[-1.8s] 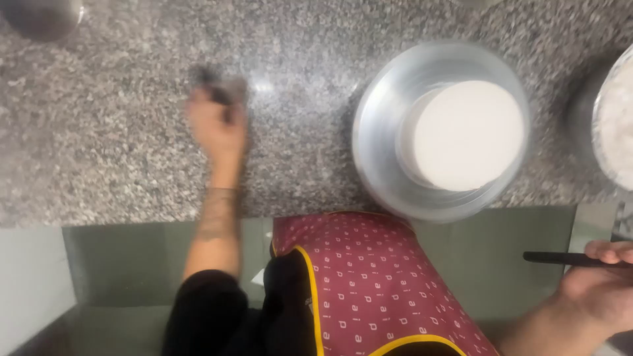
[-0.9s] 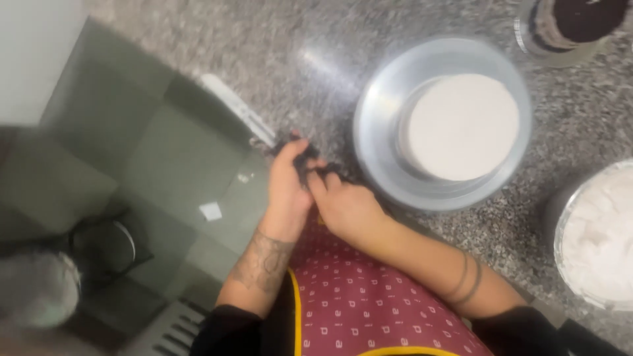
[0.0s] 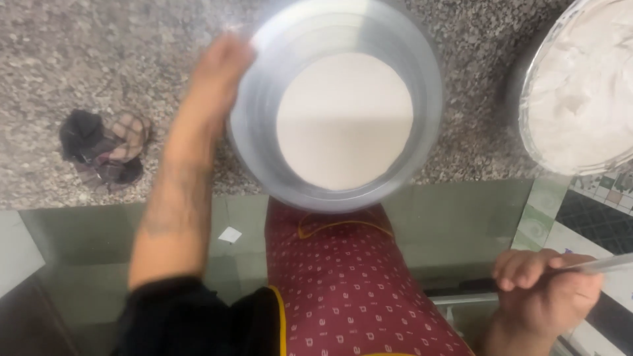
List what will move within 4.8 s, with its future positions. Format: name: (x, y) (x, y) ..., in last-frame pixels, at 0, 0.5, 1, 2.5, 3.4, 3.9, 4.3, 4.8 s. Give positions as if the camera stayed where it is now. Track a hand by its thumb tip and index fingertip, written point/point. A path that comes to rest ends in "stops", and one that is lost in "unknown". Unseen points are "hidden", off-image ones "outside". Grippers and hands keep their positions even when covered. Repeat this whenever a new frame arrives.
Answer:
long metal icing spatula with black handle: (584, 268) (464, 223) (405, 213) (401, 211) (465, 216) (495, 218) (542, 189) (504, 187)
metal turntable with white frosted cake: (336, 107) (351, 105) (351, 105) (351, 105) (351, 105) (347, 112) (353, 96) (348, 110)
left hand: (251, 50)/(255, 52) (368, 292)/(392, 235) (436, 280)/(443, 252) (430, 275)/(437, 246) (350, 265)/(345, 231) (241, 69)/(245, 66) (232, 102)/(275, 98) (445, 303)/(455, 233)
right hand: (586, 283)/(550, 273) (445, 278)/(445, 250) (424, 289)/(429, 248) (425, 290)/(427, 248) (474, 228)/(503, 204) (450, 255)/(479, 240) (462, 254)/(512, 224) (494, 281)/(510, 227)

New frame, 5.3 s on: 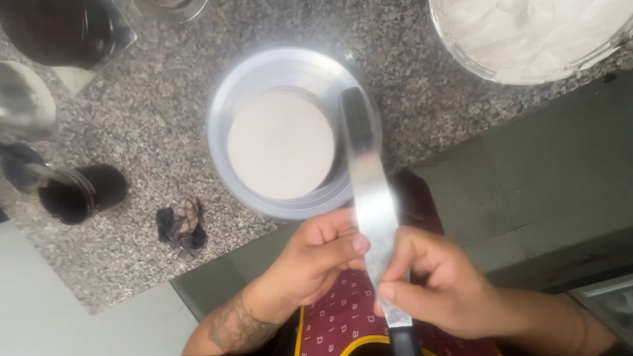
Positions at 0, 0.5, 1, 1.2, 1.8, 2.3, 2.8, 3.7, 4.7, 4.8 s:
long metal icing spatula with black handle: (374, 208) (419, 177) (480, 130) (444, 118) (430, 96) (419, 125) (412, 140) (377, 177) (447, 189) (456, 207)
metal turntable with white frosted cake: (292, 134) (292, 134) (290, 137) (286, 131) (286, 128) (284, 128) (281, 130) (278, 133) stops
left hand: (363, 239)/(385, 221) (380, 231)/(398, 209) (293, 226)/(300, 216) (296, 215)/(304, 211) (308, 219)/(307, 200) (274, 203)/(278, 195) (253, 201)/(257, 192) (266, 203)/(273, 194) (213, 229)/(200, 229) (180, 227)/(168, 242)
right hand: (389, 288)/(397, 279) (437, 241)/(432, 206) (456, 193)/(499, 124) (430, 186)/(452, 133) (438, 181)/(442, 157) (435, 184)/(437, 173) (427, 188)/(429, 176) (391, 202)/(392, 198) (507, 220)/(499, 209) (507, 231)/(507, 234)

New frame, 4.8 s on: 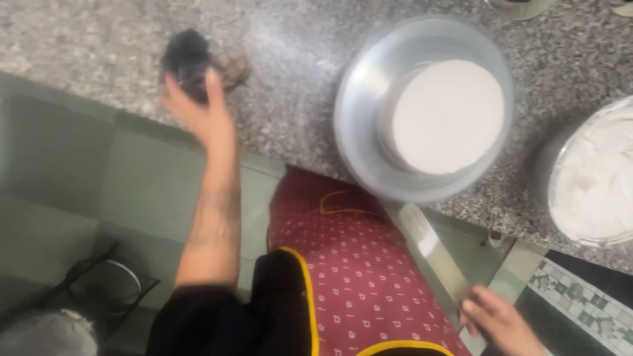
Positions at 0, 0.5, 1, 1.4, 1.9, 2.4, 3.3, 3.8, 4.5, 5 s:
long metal icing spatula with black handle: (439, 262) (327, 167) (389, 224) (615, 231) (577, 212) (561, 230) (552, 214) (472, 210) (485, 179) (438, 198)
crumpled dark checked cloth: (201, 67) (273, 133) (232, 67) (236, 80) stops
metal turntable with white frosted cake: (426, 111) (426, 111) (426, 111) (418, 103) (396, 112) (516, 126) (403, 104) (415, 106) (424, 104) (428, 102)
left hand: (214, 73)/(172, 70) (263, 146)/(260, 131) (245, 65)/(238, 58) (387, 4)/(389, 15) (371, 258)/(385, 219) (556, 268)/(575, 245) (328, 157)/(331, 155) (344, 155)/(346, 143) (328, 123)/(331, 111) (337, 131)/(341, 113)
right hand: (466, 302)/(462, 304) (353, 194)/(344, 163) (444, 282)/(435, 233) (551, 286)/(525, 260) (513, 284)/(501, 261) (514, 290)/(546, 248) (494, 259)/(537, 229) (464, 253)/(458, 238) (465, 242)/(459, 242) (434, 224)/(431, 234)

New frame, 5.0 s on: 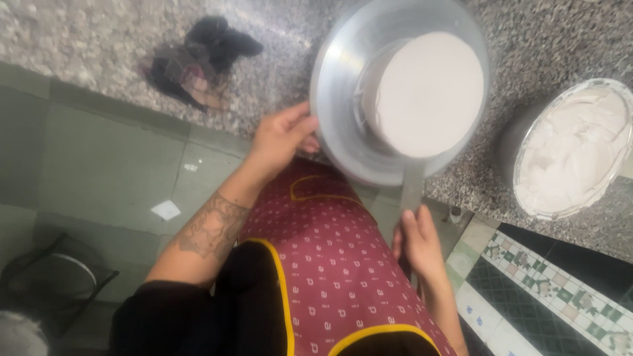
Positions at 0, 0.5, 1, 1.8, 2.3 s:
long metal icing spatula with black handle: (412, 186) (405, 180) (427, 210) (507, 197) (465, 191)
metal turntable with white frosted cake: (404, 92) (401, 91) (397, 84) (390, 81) (374, 81)
left hand: (314, 120)/(318, 102) (314, 121)/(317, 102) (306, 104)/(313, 99) (359, 234)/(363, 209) (370, 219)/(362, 199)
right hand: (408, 211)/(406, 221) (402, 207)/(397, 213) (434, 252)/(428, 255) (469, 247)/(462, 235) (435, 240)/(423, 232)

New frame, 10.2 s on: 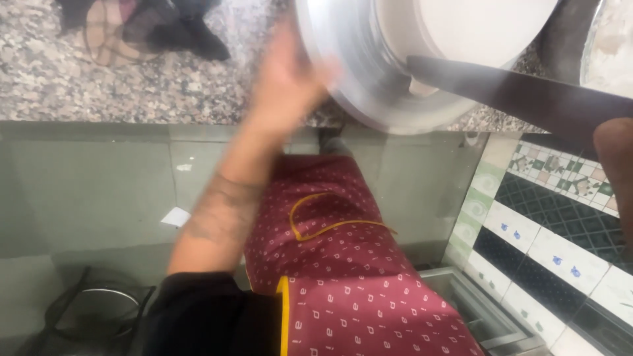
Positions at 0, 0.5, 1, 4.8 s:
long metal icing spatula with black handle: hidden hidden (547, 124) (460, 60)
metal turntable with white frosted cake: (430, 30) (425, 31) (409, 3) (409, 3)
left hand: (343, 77)/(328, 34) (376, 127)/(356, 81) (251, 27)/(254, 9) unknown

